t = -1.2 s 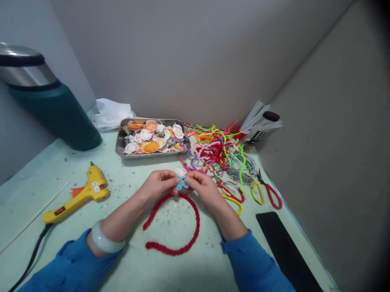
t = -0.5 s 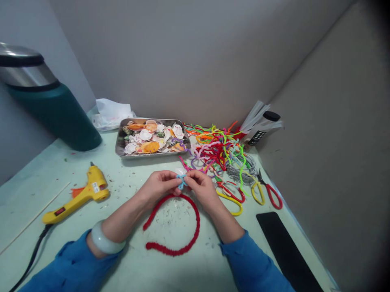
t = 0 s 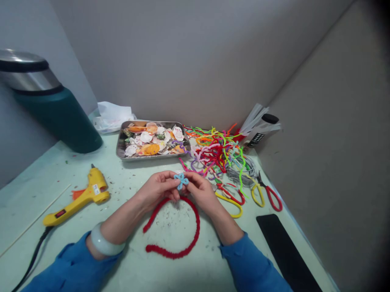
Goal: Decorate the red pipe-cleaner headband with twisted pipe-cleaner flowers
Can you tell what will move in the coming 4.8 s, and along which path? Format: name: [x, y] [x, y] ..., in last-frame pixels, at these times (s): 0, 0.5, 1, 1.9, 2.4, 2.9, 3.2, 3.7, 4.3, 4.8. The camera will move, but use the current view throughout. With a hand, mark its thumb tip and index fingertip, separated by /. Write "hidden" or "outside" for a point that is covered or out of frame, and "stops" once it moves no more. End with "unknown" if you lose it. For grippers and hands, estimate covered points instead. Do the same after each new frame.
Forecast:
light blue pipe-cleaner flower: [181, 181] [179, 179] [176, 176] [176, 177] [175, 176] [176, 176] [177, 178] [179, 181] [181, 185] [184, 188]
left hand: [183, 182]/[181, 181] [179, 180]/[179, 180] [177, 175]/[176, 176] [181, 179]/[179, 181] [180, 177]/[177, 181] [175, 170]/[178, 178] [181, 178]/[180, 182] [182, 187]/[179, 192] [185, 188]/[180, 193] [186, 187]/[184, 190]
right hand: [185, 180]/[181, 176] [185, 181]/[185, 184] [187, 185]/[183, 187] [186, 184]/[181, 185] [186, 185]/[182, 187] [187, 183]/[184, 183] [187, 182]/[184, 183] [185, 183]/[181, 183] [186, 183]/[184, 185] [188, 180]/[189, 185]

